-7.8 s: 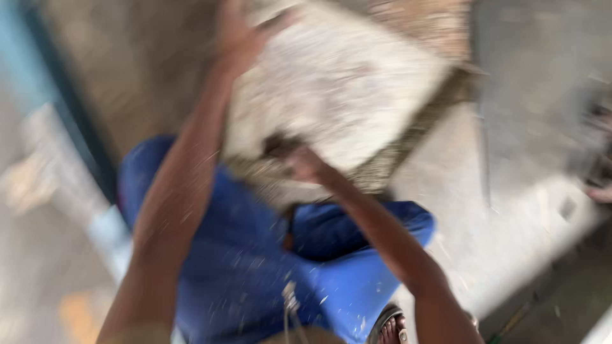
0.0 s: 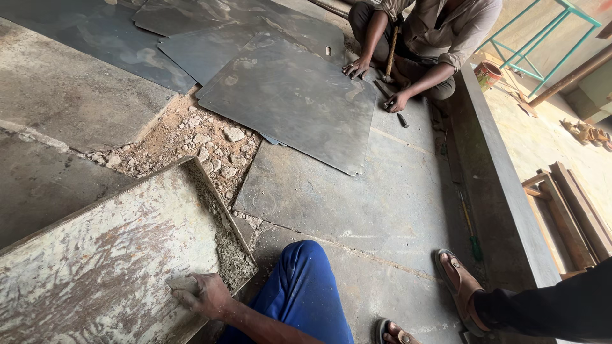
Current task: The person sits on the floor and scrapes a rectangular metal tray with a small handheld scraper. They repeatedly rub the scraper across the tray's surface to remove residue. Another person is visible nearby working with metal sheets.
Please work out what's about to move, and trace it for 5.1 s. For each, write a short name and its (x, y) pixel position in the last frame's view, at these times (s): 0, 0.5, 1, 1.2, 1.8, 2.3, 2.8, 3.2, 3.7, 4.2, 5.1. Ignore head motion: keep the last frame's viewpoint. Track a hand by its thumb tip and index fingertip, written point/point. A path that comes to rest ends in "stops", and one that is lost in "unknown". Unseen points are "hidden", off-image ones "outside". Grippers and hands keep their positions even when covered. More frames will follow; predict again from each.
rectangular metal tray: hidden hidden (103, 284) (122, 272) (105, 280) (103, 280) (106, 278) (100, 279) (106, 279) (160, 238) (169, 234)
small flat metal scraper: (185, 288) (183, 288) (182, 294) (172, 304) (124, 341) (118, 307) (134, 318) (138, 283) (149, 304) (241, 250) (239, 250)
right hand: (168, 294)/(179, 281) (167, 293)/(174, 277) (169, 300)/(160, 281) (161, 304)/(150, 294) outside (109, 322)/(100, 324) (124, 313)/(103, 312) (117, 297)/(104, 296) (162, 284)/(133, 308) (233, 246)/(241, 237) (230, 245)/(237, 242)

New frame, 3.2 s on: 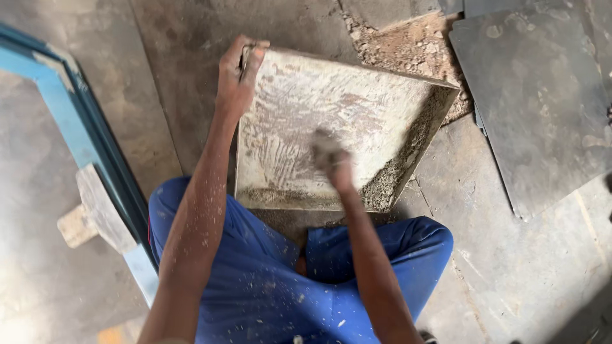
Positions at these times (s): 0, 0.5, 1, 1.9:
rectangular metal tray: (335, 130) (345, 136) (378, 135) (377, 135)
small flat metal scraper: (325, 149) (320, 169) (393, 191) (390, 188)
left hand: (265, 39)/(272, 39) (262, 46)/(273, 35) (308, 62)/(313, 58) (330, 75)/(323, 64)
right hand: (309, 146)/(301, 137) (338, 165)/(309, 162) (391, 182)/(400, 181) (389, 179)/(392, 181)

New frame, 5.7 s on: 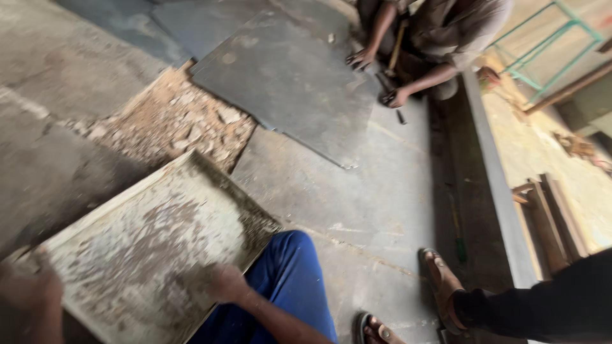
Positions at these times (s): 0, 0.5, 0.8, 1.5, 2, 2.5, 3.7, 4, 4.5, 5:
small flat metal scraper: (199, 281) (154, 286) (130, 315) (104, 312) (144, 343) (114, 321) (157, 336) (111, 322) (119, 324) (148, 330)
left hand: (38, 237)/(26, 231) (8, 247)/outside outside outside outside (1, 255)/outside outside (11, 255)/(6, 255) (20, 260)/(1, 256) (7, 256)/(7, 256)
right hand: (195, 279)/(201, 269) (137, 292)/(141, 290) (114, 329)/(106, 323) (83, 329)/(74, 329) outside outside/(88, 330) outside (101, 342)/(83, 343) outside/(73, 325) outside

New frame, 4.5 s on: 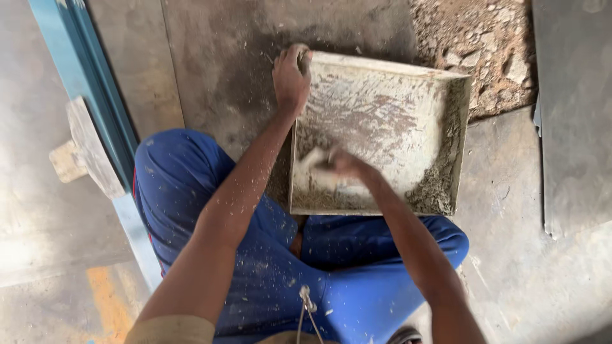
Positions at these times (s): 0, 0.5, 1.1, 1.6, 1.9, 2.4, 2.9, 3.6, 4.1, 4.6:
small flat metal scraper: (318, 163) (320, 184) (314, 190) (313, 189) (317, 142) (316, 138) (334, 125) (331, 140) (338, 135) (328, 172)
right hand: (298, 168)/(295, 132) (308, 190)/(302, 185) (304, 202)/(295, 188) (306, 199)/(300, 190) (302, 152)/(299, 146) (298, 143)/(296, 139) (314, 131)/(309, 125) (315, 147)/(305, 138) (322, 138)/(318, 130) (316, 179)/(311, 174)

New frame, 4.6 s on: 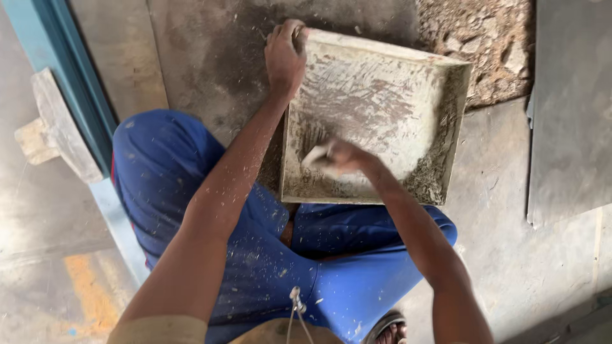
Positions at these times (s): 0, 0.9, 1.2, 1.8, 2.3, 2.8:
small flat metal scraper: (318, 158) (324, 144) (318, 172) (311, 175) (321, 181) (341, 196)
left hand: (308, 23)/(305, 21) (308, 21)/(300, 14) (308, 21)/(303, 18) (305, 23)/(303, 21) (307, 21)/(304, 17) (309, 16)/(300, 2)
right hand: (305, 164)/(300, 159) (308, 160)/(302, 155) (308, 183)/(303, 173) (308, 177)/(301, 174) (321, 183)/(316, 175) (349, 200)/(324, 194)

